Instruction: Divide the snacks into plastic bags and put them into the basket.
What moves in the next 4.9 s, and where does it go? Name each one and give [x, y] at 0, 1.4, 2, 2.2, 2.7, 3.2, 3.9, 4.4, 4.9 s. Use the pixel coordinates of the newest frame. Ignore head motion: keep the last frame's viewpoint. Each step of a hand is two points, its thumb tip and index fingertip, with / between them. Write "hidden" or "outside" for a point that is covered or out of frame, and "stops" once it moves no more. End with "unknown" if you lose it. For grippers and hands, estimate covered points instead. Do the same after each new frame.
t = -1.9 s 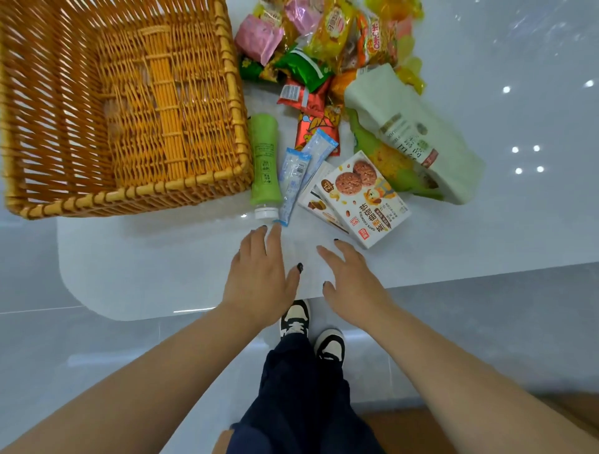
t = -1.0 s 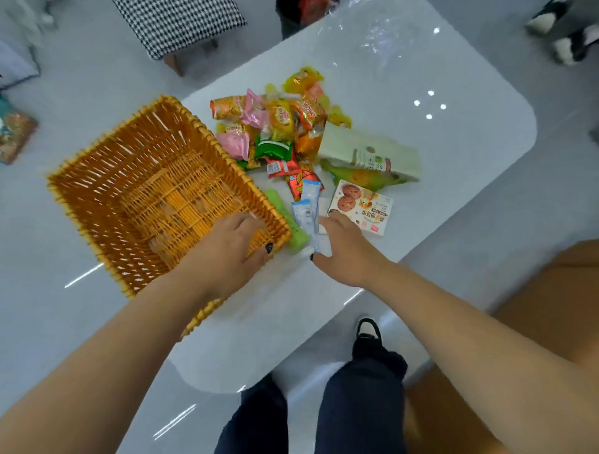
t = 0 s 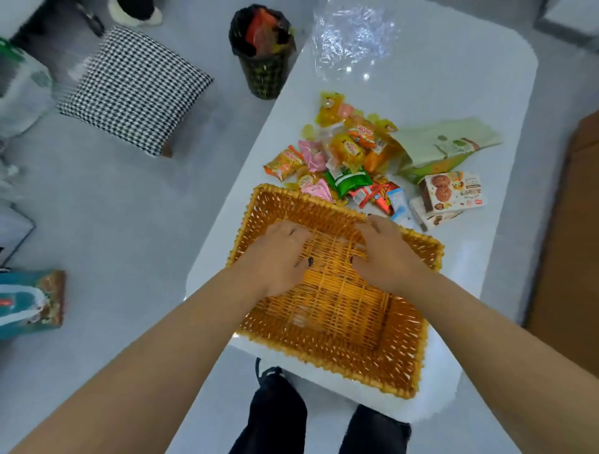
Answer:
left hand: [309, 256]/[311, 226] [159, 107]/[186, 101] [270, 61]/[288, 67] [286, 57]/[308, 63] [285, 65]/[315, 71] [262, 107]/[291, 111] [275, 123]/[295, 127] [254, 101]/[272, 107] [253, 92]/[271, 99]
right hand: [353, 256]/[355, 219] [205, 144]/[238, 133] [283, 114]/[309, 113] [287, 106]/[316, 108] [264, 91]/[289, 104] [233, 136]/[268, 139] [268, 144]/[284, 152] [244, 135]/[265, 139] [245, 123]/[258, 137]

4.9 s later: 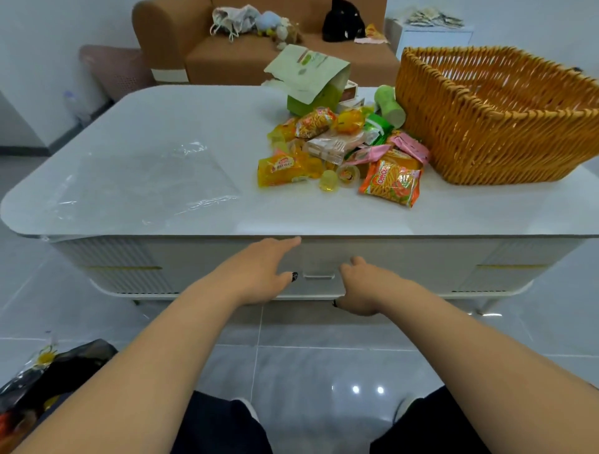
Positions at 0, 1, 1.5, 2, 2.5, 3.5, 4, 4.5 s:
white table drawer: [319, 268] [318, 288] [323, 305] [326, 335] [326, 350] [319, 290] [320, 268] [320, 268]
left hand: [295, 271]/[302, 232] [291, 269]/[292, 242] [294, 297]/[291, 296] [296, 342]/[291, 332] [316, 337]/[308, 314] [283, 274]/[284, 210] [263, 245]/[287, 199] [208, 210]/[186, 166]
right hand: [335, 297]/[342, 272] [343, 273]/[342, 239] [353, 297]/[361, 310] [344, 342]/[376, 349] [326, 354]/[365, 365] [341, 272]/[343, 211] [360, 261]/[358, 236] [325, 238]/[328, 214]

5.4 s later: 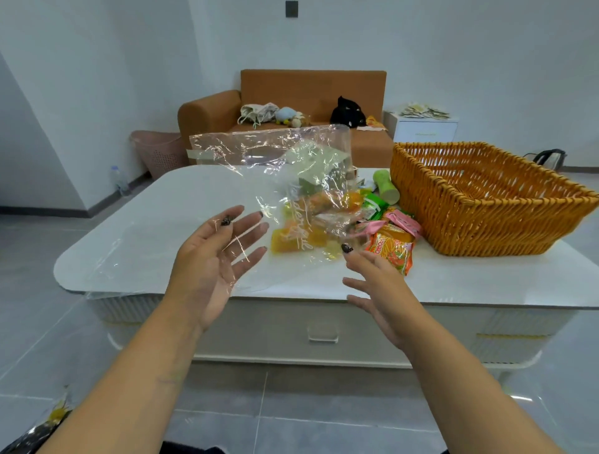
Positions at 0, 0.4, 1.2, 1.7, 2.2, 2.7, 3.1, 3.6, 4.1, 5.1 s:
clear plastic bag with white lettering: [276, 192] [305, 274] [350, 349] [345, 345] [339, 314] [305, 320] [312, 333] [322, 322] [333, 335] [363, 299]
left hand: [229, 228]/[243, 212] [251, 276]/[253, 278] [340, 295]/[346, 273] [334, 310]/[341, 274] [292, 251]/[281, 242] [306, 260]/[310, 250] [314, 300]/[316, 252] [322, 283]/[331, 247] [333, 296]/[349, 295] [298, 285]/[290, 264]
right hand: [344, 252]/[353, 251] [379, 260]/[378, 249] [351, 273]/[347, 275] [350, 293]/[342, 290] [368, 268]/[363, 263] [300, 310]/[303, 257] [330, 285]/[331, 243] [346, 296]/[337, 301] [363, 313]/[351, 325] [330, 332]/[280, 289]

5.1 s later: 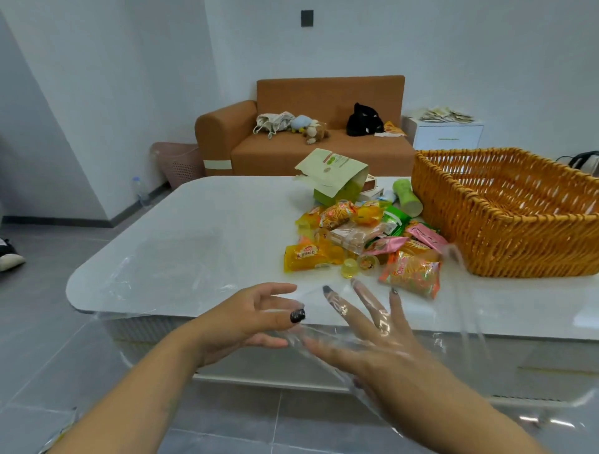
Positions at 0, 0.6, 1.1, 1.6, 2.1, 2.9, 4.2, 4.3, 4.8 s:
clear plastic bag with white lettering: [384, 328] [421, 340] [407, 374] [389, 324] [320, 233] [326, 251] [374, 310] [362, 299] [276, 225]
orange snack packet: [411, 272] [411, 272] [411, 272] [411, 272] [411, 274] [459, 244] [305, 320] [300, 309] [252, 258]
left hand: [310, 320]/[302, 290] [317, 367]/[319, 302] [323, 409]/[330, 328] [324, 366]/[306, 317] [307, 300]/[273, 274] [297, 306]/[261, 261] [310, 291]/[313, 274] [308, 278]/[300, 264] [243, 248]/[242, 250]
right hand: [347, 373]/[289, 324] [321, 345]/[326, 276] [312, 375]/[298, 375] [349, 322]/[331, 312] [421, 264]/[451, 265] [463, 259]/[469, 252] [333, 319]/[334, 319] [336, 307]/[331, 305] [356, 243]/[351, 237]

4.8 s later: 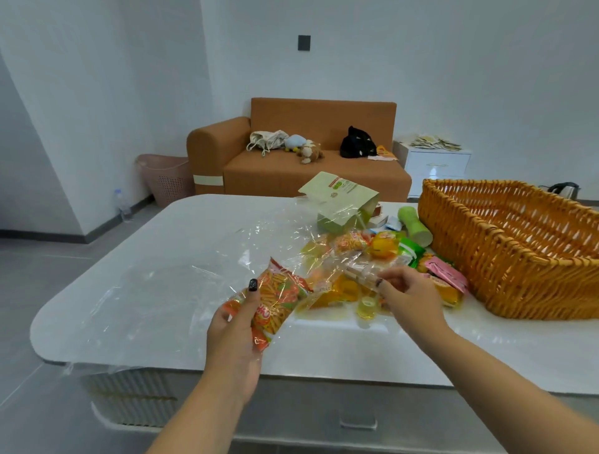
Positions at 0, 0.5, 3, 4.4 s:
clear plastic bag with white lettering: [295, 262] [264, 249] [394, 337] [264, 278]
orange snack packet: [269, 301] [257, 289] [346, 387] [254, 319]
orange snack packet: [352, 242] [340, 250] [333, 311] [213, 281]
left hand: [258, 290]/[254, 289] [249, 284]/[234, 279] [346, 308]/[341, 305] [236, 272]/[235, 278]
right hand: [381, 283]/[376, 276] [340, 239]/[361, 236] [394, 327]/[378, 328] [342, 246]/[346, 240]

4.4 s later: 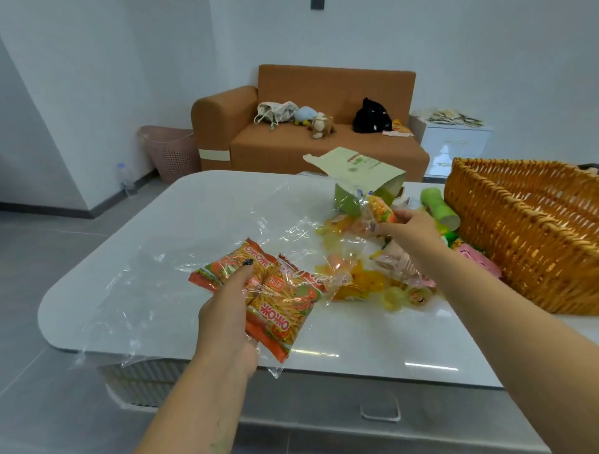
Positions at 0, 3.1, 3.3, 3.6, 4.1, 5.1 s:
clear plastic bag with white lettering: [290, 267] [448, 388] [453, 411] [411, 351] [429, 373] [330, 280]
orange snack packet: [281, 314] [385, 440] outside [360, 407] [365, 432] [325, 343]
yellow and purple snack packet: [377, 211] [380, 365] [383, 384] [350, 340] [358, 355] [287, 301]
pink snack packet: hidden [494, 287] [494, 287] [494, 287] [494, 287] [426, 263]
left hand: [261, 261]/[258, 266] [421, 351]/[386, 333] [428, 377]/[388, 339] [380, 330]/[350, 316] [388, 347]/[365, 333] [305, 271]/[289, 283]

